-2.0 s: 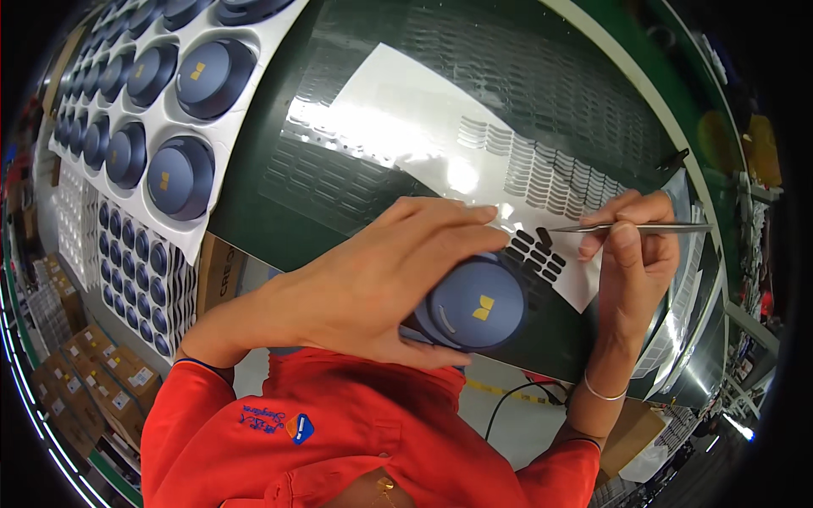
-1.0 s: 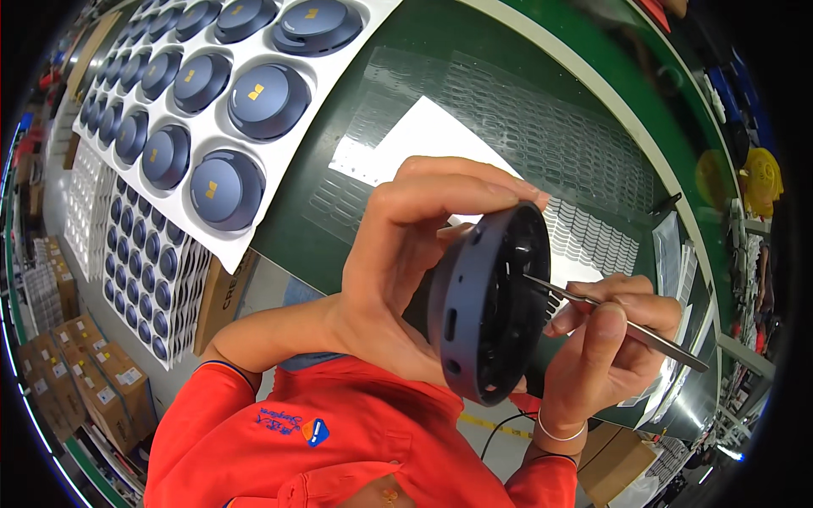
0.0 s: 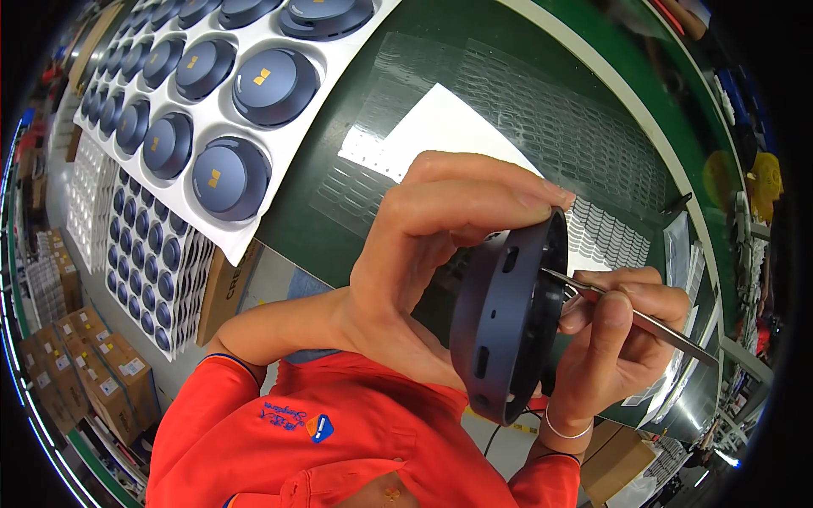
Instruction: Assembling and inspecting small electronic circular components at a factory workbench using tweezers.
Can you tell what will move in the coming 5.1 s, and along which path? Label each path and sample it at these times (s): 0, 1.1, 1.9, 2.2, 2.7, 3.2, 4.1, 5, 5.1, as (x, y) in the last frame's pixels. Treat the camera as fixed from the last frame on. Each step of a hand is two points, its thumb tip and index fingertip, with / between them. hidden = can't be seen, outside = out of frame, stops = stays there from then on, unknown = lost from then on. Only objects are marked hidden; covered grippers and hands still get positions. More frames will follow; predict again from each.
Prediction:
metal tweezers: (633, 316) (632, 307) (673, 384) (658, 383) (657, 357) (663, 289) (609, 200) (613, 209) (637, 226)
blue earcup shell with gold logo: (511, 314) (513, 335) (436, 115) outside outside outside hidden hidden hidden
blue earcup shell with gold logo: hidden hidden outside outside outside hidden (504, 280) (510, 280) (510, 277)
left hand: (529, 368)/(526, 198) (523, 353)/(533, 236) (406, 202)/outside outside outside outside (482, 318)/(533, 243) (486, 317)/(534, 241) (485, 314)/(535, 235)
right hand: (621, 292)/(623, 296) (581, 394)/(615, 363) (619, 469)/(641, 400) (617, 428)/(634, 351) (632, 372)/(633, 296) (666, 334)/(652, 247) (574, 187)/(573, 188) (581, 196)/(581, 193) (609, 207)/(611, 202)

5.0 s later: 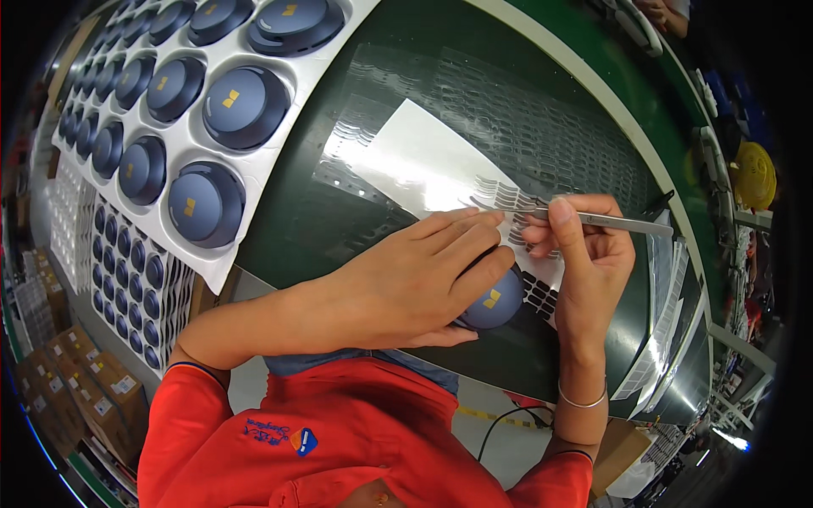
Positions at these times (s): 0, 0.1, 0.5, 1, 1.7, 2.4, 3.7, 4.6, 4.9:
metal tweezers: (591, 218) (616, 238) (627, 323) (623, 314) (620, 316) (569, 375) (552, 374) (582, 271) (583, 269)
blue earcup shell with gold logo: (486, 295) (487, 294) (523, 242) (521, 243) (518, 248) (508, 245) (504, 250) (460, 346) (463, 344)
curved translucent adhesive strip: hidden hidden (514, 291) (511, 286) (507, 288) (496, 289) (489, 282) hidden hidden
left hand: (465, 329)/(510, 255) (464, 327)/(510, 250) (517, 273)/(519, 156) (505, 262)/(533, 176) (500, 253)/(521, 183) (501, 267)/(509, 168) (504, 274)/(505, 162) (442, 370)/(490, 306) (442, 367)/(492, 301)
right hand: (558, 206)/(558, 203) (587, 220)/(589, 214) (621, 306)/(613, 300) (624, 298)/(608, 295) (603, 299)/(611, 293) (545, 386)/(595, 362) (502, 366)/(559, 365) (548, 277)/(558, 262) (547, 275)/(555, 262)

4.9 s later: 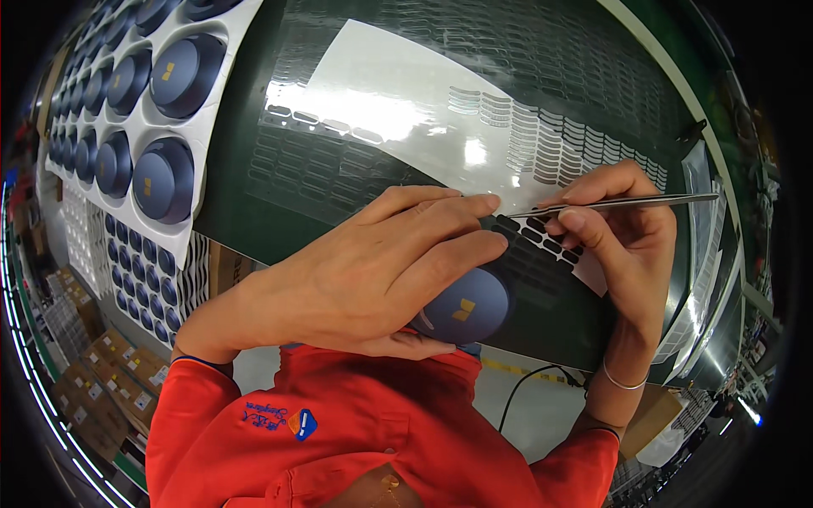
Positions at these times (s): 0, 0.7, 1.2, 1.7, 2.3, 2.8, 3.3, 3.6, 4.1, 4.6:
metal tweezers: (614, 203) (707, 308) (674, 298) (669, 305) (666, 311) (647, 360) (642, 375) (619, 396) (651, 352) (669, 435)
blue earcup shell with gold logo: (462, 305) (450, 136) (474, 265) (485, 278) (484, 285) (487, 296) (492, 302) (491, 303) (494, 313) (443, 258)
small black oval sticker: hidden (550, 251) (499, 233) hidden hidden hidden hidden hidden hidden hidden
left hand: (443, 333)/(496, 247) (296, 263)/(477, 62) (478, 401)/(398, 46) (476, 377)/(344, 103) (491, 373)/(370, 119) (477, 357)/(401, 134) (483, 375)/(402, 135) (490, 380)/(401, 120) (480, 393)/(423, 160) (460, 399)/(357, 107)
right hand: (568, 212)/(577, 195) (727, 296)/(695, 269) (677, 278)/(666, 255) (650, 272)/(645, 256) (642, 272)/(645, 262) (614, 339)/(646, 296) (595, 351)/(639, 315) (523, 336)/(612, 355) (493, 442)/(540, 411) (649, 462)/(633, 326)

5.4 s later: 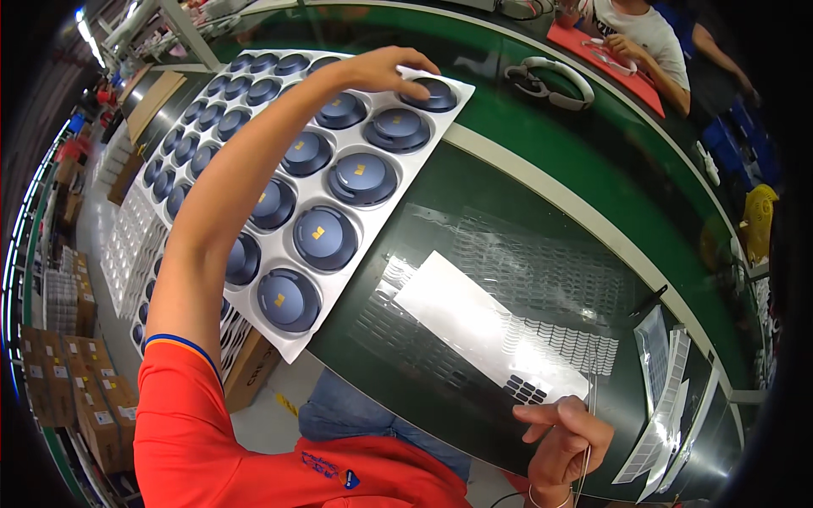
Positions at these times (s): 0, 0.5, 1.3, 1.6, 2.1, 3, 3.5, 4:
metal tweezers: (588, 438) (593, 409) (584, 355) (576, 328) (571, 327) (571, 324) (582, 398) (573, 397)
blue earcup shell with gold logo: hidden (372, 78) (383, 376) (483, 398) (487, 394) (488, 396) (503, 361) (503, 343)
left hand: (425, 97)/(435, 72) (377, 93)/(384, 64) (381, 426)/(382, 321) (460, 424)/(503, 367) (467, 419)/(509, 365) (469, 423)/(503, 363) (493, 392)/(509, 320) (493, 361)/(496, 296)
right hand: (581, 446)/(571, 406) (585, 422)/(570, 383) (586, 344)/(563, 331) (551, 322)/(549, 322) (553, 316)/(553, 317) (552, 317)/(550, 317) (580, 391)/(590, 381) (572, 383)/(567, 385)

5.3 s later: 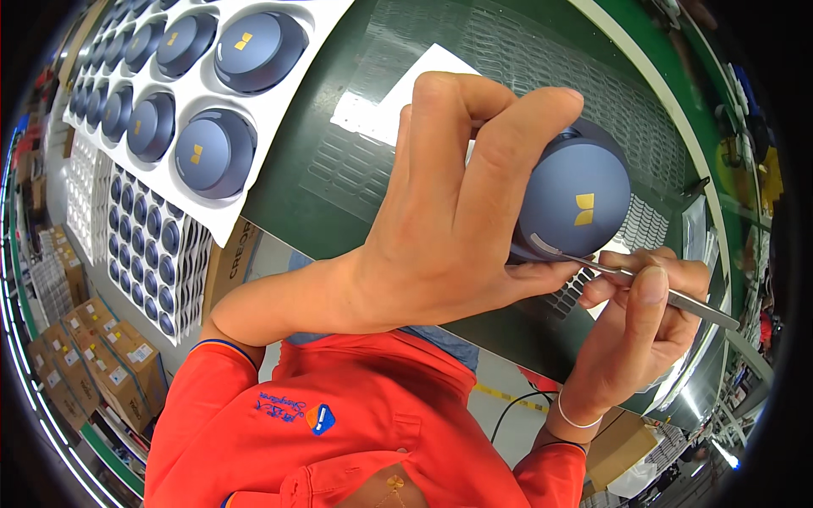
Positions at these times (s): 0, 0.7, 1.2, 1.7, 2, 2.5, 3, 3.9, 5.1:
metal tweezers: (654, 290) (624, 353) (627, 337) (647, 325) (674, 282) (608, 248) (611, 253) (661, 307) (648, 314)
blue earcup shell with gold logo: (569, 193) (561, 191) (560, 194) (556, 204) (452, 277) (467, 329) (470, 325) (503, 286) (497, 314)
curved translucent adhesive strip: (545, 245) (538, 238) (529, 245) (532, 240) (406, 297) hidden hidden hidden hidden
left hand: (525, 225)/(578, 103) (540, 240)/(552, 91) (542, 237)/(552, 106) (535, 239)/(543, 122) (438, 325)/(468, 196) (452, 352)/(499, 287) (454, 355)/(507, 272) (505, 355)/(560, 127) (550, 296)/(520, 153)
right hand: (648, 271)/(656, 261) (605, 391)/(655, 347) (606, 354)/(635, 317) (644, 334)/(659, 301) (687, 273)/(677, 255) (563, 252)/(574, 236) (574, 254)/(585, 239) (640, 291)/(663, 270) (655, 299)/(644, 282)

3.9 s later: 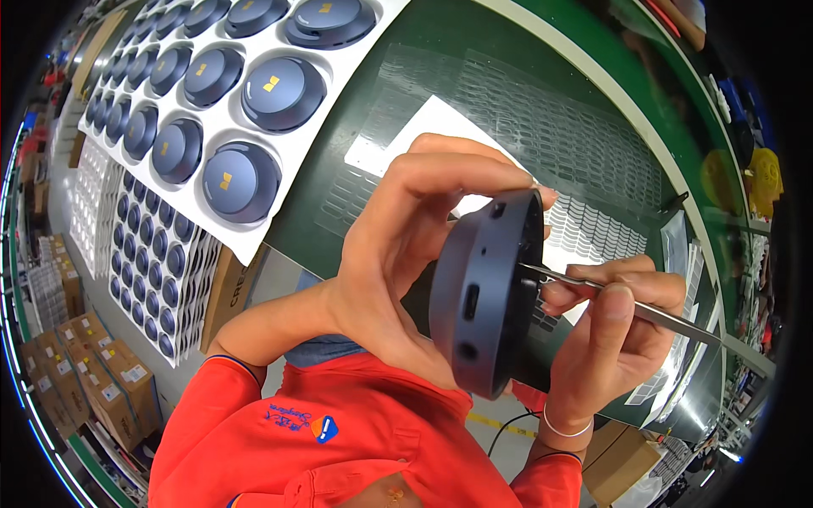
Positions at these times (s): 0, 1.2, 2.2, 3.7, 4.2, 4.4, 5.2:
metal tweezers: (625, 301) (612, 306) (613, 318) (601, 345) (601, 374) (625, 322) (667, 317)
blue earcup shell with gold logo: (488, 292) (482, 308) (481, 313) (482, 319) (483, 322) (490, 327) (482, 331)
left hand: (495, 356)/(525, 166) (526, 298)/(492, 188) (506, 304)/(487, 197) (506, 370)/(502, 194) (497, 378)/(503, 198) (500, 371)/(513, 213) (490, 398)/(521, 221)
right hand: (604, 289)/(624, 271) (614, 291)/(607, 282) (597, 293)/(600, 283) (580, 331)/(604, 310) (544, 369)/(616, 355) (550, 384)/(589, 367) (687, 352)/(657, 271)

